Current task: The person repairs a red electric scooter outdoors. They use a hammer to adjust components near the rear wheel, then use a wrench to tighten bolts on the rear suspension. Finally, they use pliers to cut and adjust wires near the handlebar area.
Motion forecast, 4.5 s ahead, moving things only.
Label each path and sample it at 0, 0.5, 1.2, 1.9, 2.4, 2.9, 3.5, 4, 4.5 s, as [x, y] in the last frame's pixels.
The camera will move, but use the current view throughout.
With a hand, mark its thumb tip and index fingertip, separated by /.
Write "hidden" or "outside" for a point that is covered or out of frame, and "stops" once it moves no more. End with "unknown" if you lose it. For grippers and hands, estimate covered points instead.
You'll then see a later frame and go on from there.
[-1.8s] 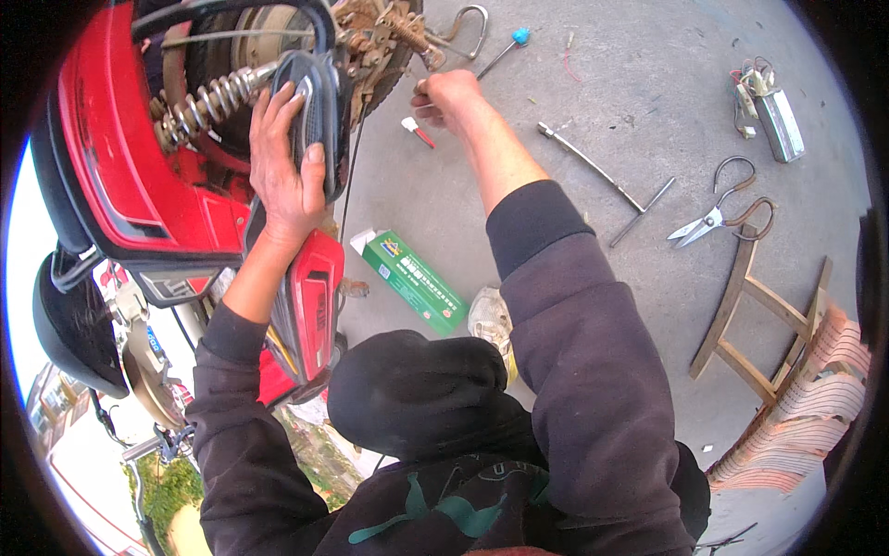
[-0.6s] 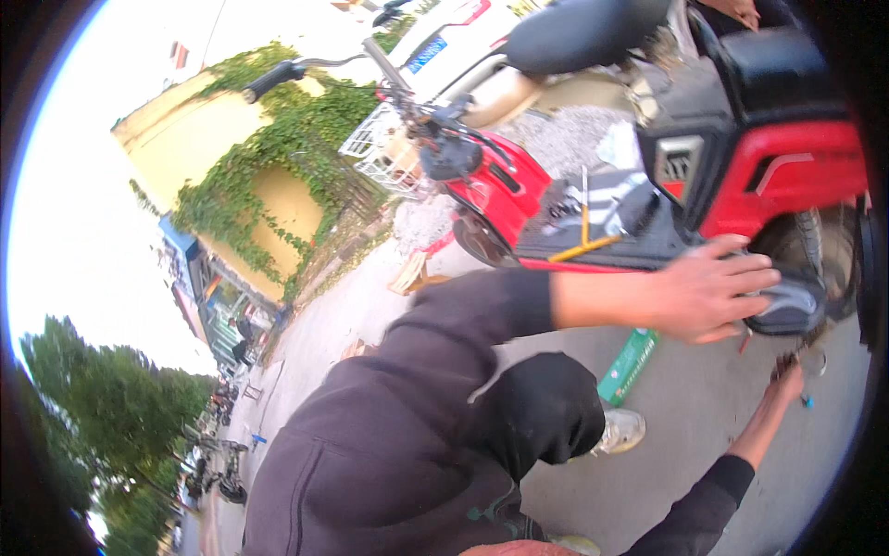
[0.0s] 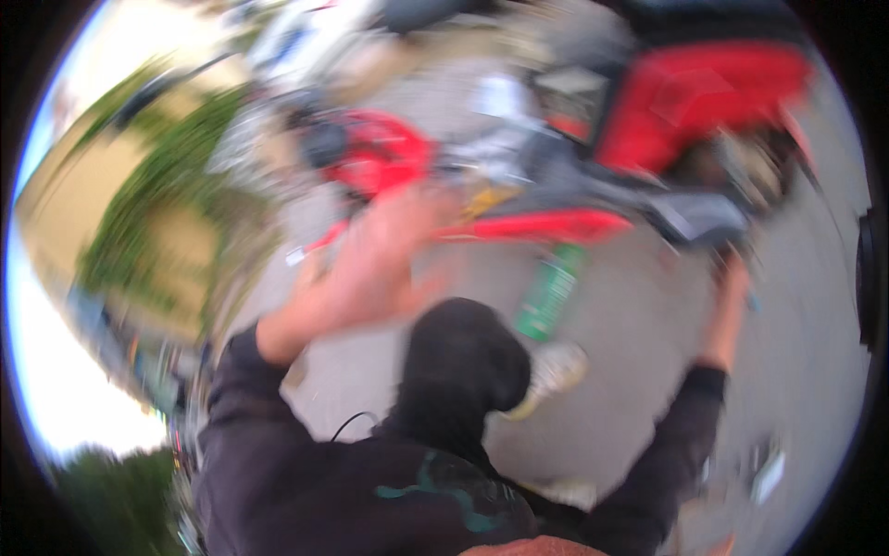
black brake lever: [345, 186] [345, 186] [345, 186] hidden hidden hidden [399, 164] [238, 198] [207, 288]
black brake cable: hidden hidden hidden hidden hidden hidden [324, 159] [277, 203] [247, 243]
left hand: [416, 271]/[424, 229] [541, 376]/[563, 353] [565, 468]/[576, 465] unknown
right hand: [722, 247]/[715, 245] [701, 238]/[694, 235] [740, 391]/[727, 393] unknown

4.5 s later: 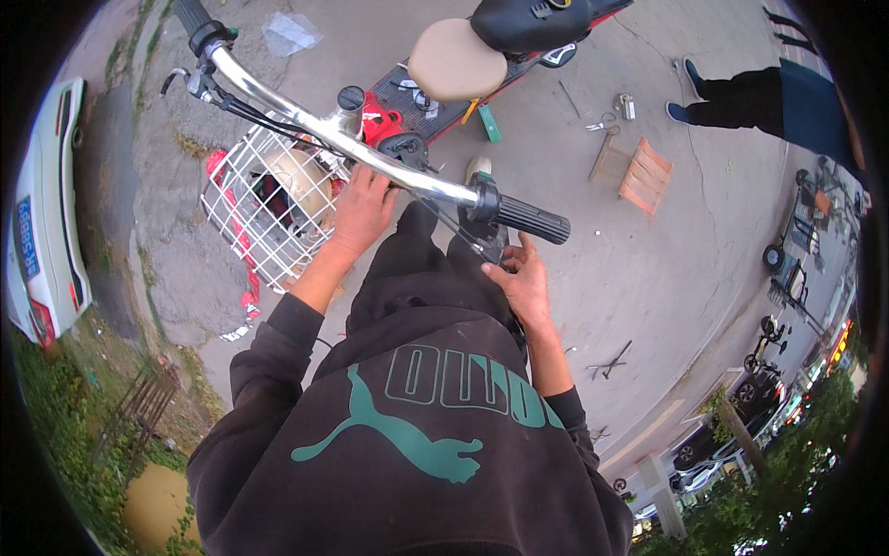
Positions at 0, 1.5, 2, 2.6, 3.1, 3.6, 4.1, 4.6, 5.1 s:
black brake lever: [496, 250] [445, 260] [448, 264] [445, 258] [439, 244] [444, 242] [449, 247] [449, 285] [451, 280]
black brake cable: [447, 222] [416, 212] [423, 214] [422, 214] [417, 210] [430, 217] [430, 218] [406, 232] [406, 232]
left hand: [391, 195]/[390, 170] [419, 222]/[431, 237] [423, 219]/[433, 236] [405, 199]/[421, 215] [400, 158]/[415, 181] [409, 152]/[418, 173] [411, 151]/[415, 171] [445, 278]/[452, 264] [448, 293]/[450, 277]
right hand: [484, 266]/[511, 236] [443, 281]/[455, 255] [445, 286]/[460, 259] [441, 279]/[453, 253] [427, 258]/[444, 254] [435, 260]/[449, 256] [444, 266]/[458, 238] [445, 306]/[455, 306] [453, 320]/[452, 346]

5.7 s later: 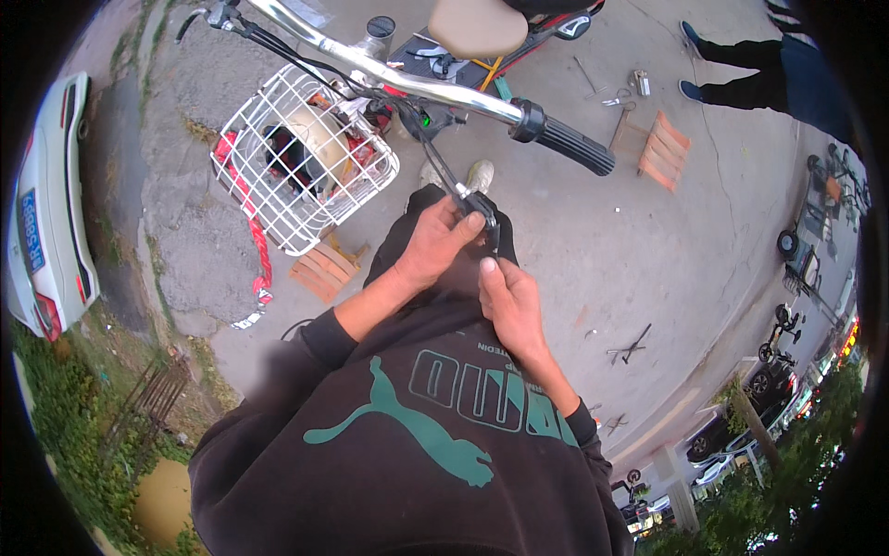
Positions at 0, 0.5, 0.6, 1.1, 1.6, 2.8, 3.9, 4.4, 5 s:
black brake lever: [485, 220] [489, 218] [487, 218] [486, 218] [483, 221] [467, 214] [396, 229] [351, 208] [348, 216]
black brake cable: [440, 161] [440, 161] [440, 161] [440, 161] [440, 161] [440, 161] [440, 161] [419, 156] [397, 151]
left hand: [481, 218]/[484, 211] [480, 194]/[481, 220] [480, 200]/[480, 226] [471, 194]/[483, 212] [474, 202]/[478, 219] [476, 209]/[481, 198] [410, 226]/[401, 208] [360, 216]/[348, 187] [375, 216]/[357, 196]
right hand: [488, 258]/[483, 290] [500, 247]/[517, 281] [501, 245]/[520, 277] [490, 257]/[493, 293] [490, 258]/[498, 294] [474, 248]/[491, 253] [428, 247]/[425, 225] [383, 186]/[377, 181] [392, 198]/[378, 182]

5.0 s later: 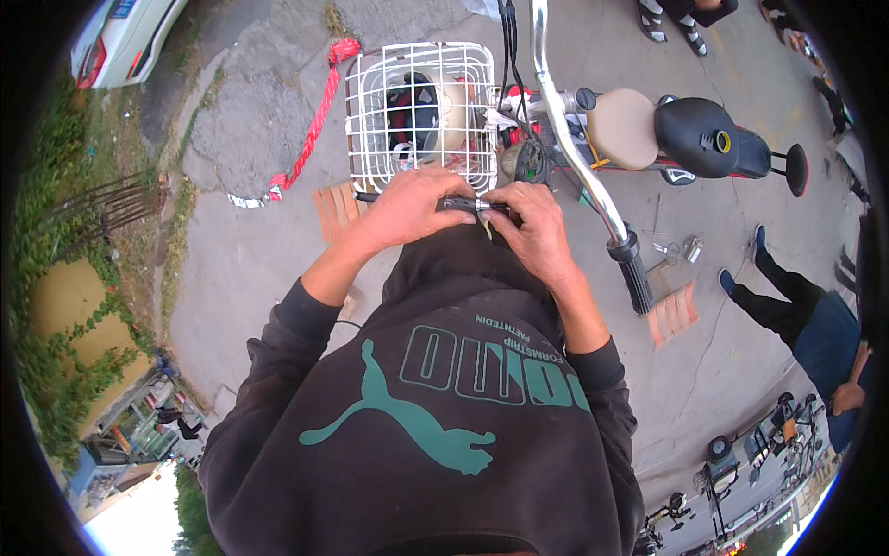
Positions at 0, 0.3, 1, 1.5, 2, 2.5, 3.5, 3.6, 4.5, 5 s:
black brake lever: [447, 204] [445, 199] [444, 203] [449, 204] [449, 211] [455, 214] [446, 214] [445, 214] [463, 215] [459, 223]
left hand: [468, 221]/[465, 195] [464, 214]/[463, 189] [467, 212]/[475, 193] [479, 212]/[479, 195] [472, 221]/[477, 202] [473, 222]/[478, 202] [470, 223]/[467, 206] [469, 224]/[466, 207] [477, 227]/[480, 209] [480, 231]/[478, 214]
right hand: [490, 218]/[492, 199] [489, 207]/[487, 191] [497, 208]/[494, 191] [501, 212]/[497, 197] [498, 217]/[498, 204] [503, 218]/[500, 205] [483, 215]/[493, 211] [483, 215]/[493, 212] [498, 224]/[504, 219] [496, 224]/[501, 221]

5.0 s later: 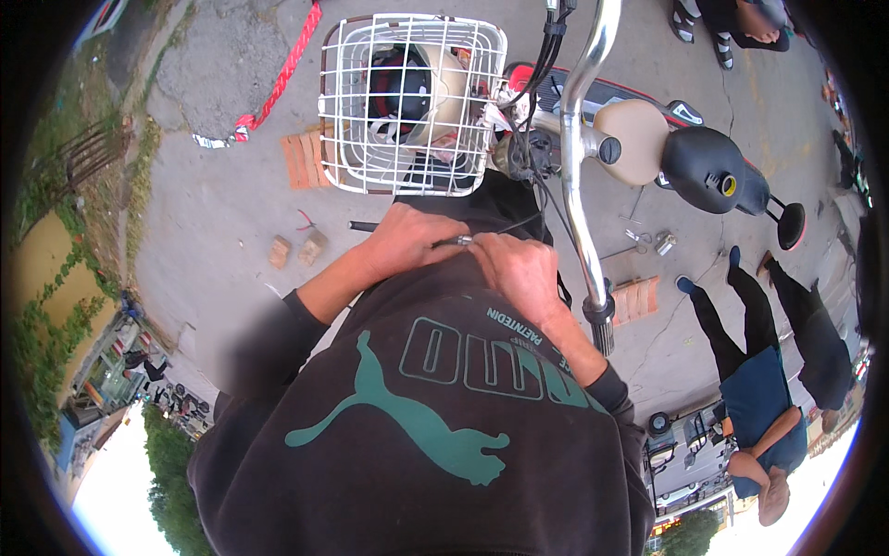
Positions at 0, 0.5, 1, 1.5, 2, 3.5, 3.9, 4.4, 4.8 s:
black brake lever: [438, 239] [441, 255] [460, 246] [471, 237] [465, 248] [503, 282] [482, 275] [516, 214] [493, 214]
black brake cable: [520, 224] [517, 223] [524, 209] [531, 213] [540, 212] [567, 278] [567, 278] [567, 278] [549, 247]
left hand: [459, 251]/[460, 232] [462, 264]/[463, 241] [469, 259]/[474, 239] [475, 248]/[474, 223] [461, 262]/[469, 239] [512, 277]/[508, 270] [498, 259]/[474, 255] [511, 246]/[507, 232] [485, 231]/[479, 215]
right hand: [477, 250]/[482, 246] [479, 247]/[474, 246] [495, 233]/[495, 228] [493, 249]/[499, 229] [497, 253]/[500, 242] [489, 303]/[471, 303] [488, 294]/[476, 289] [520, 220]/[518, 220] [513, 219]/[501, 221]

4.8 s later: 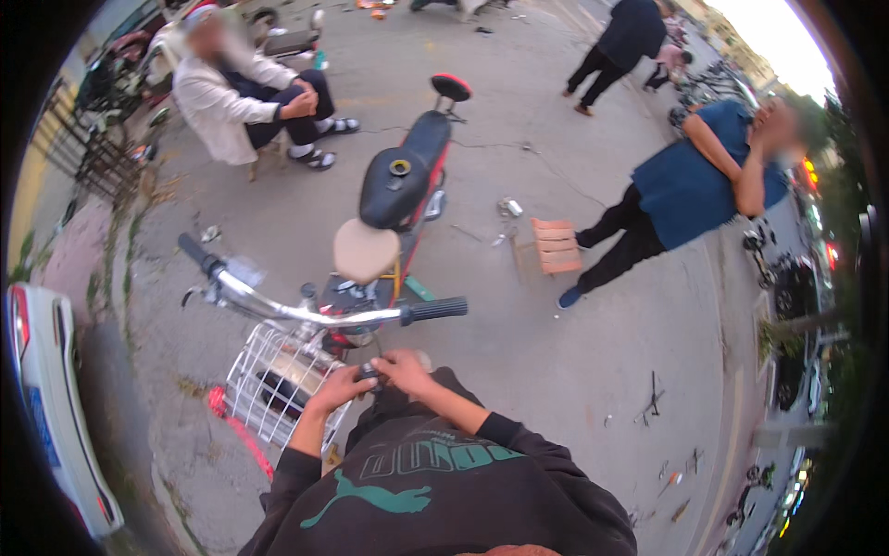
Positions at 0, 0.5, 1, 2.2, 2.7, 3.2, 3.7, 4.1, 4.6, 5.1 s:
black brake lever: [368, 373] [383, 375] [369, 376] [403, 378] [403, 390] [404, 387] [400, 396] [394, 389] [387, 396] [373, 395]
black brake cable: [376, 342] [388, 344] [382, 339] [385, 351] [385, 351] [385, 351] [385, 351] [385, 351] [384, 363] [392, 347]
left hand: [375, 382]/[370, 383] [389, 385]/[385, 385] [372, 378]/[374, 380] [398, 368]/[403, 377] [397, 378]/[404, 390] [395, 372]/[405, 383] [389, 385]/[397, 391] [394, 396]/[395, 383] [395, 410]/[392, 393] [375, 398]/[377, 390]
right hand: [373, 360]/[379, 369] [387, 361]/[389, 372] [383, 361]/[382, 374] [411, 386]/[416, 401] [413, 397]/[422, 412] [412, 393]/[415, 409] [409, 405]/[420, 413] [406, 406]/[414, 416] [399, 399]/[402, 391] [386, 350]/[377, 361]

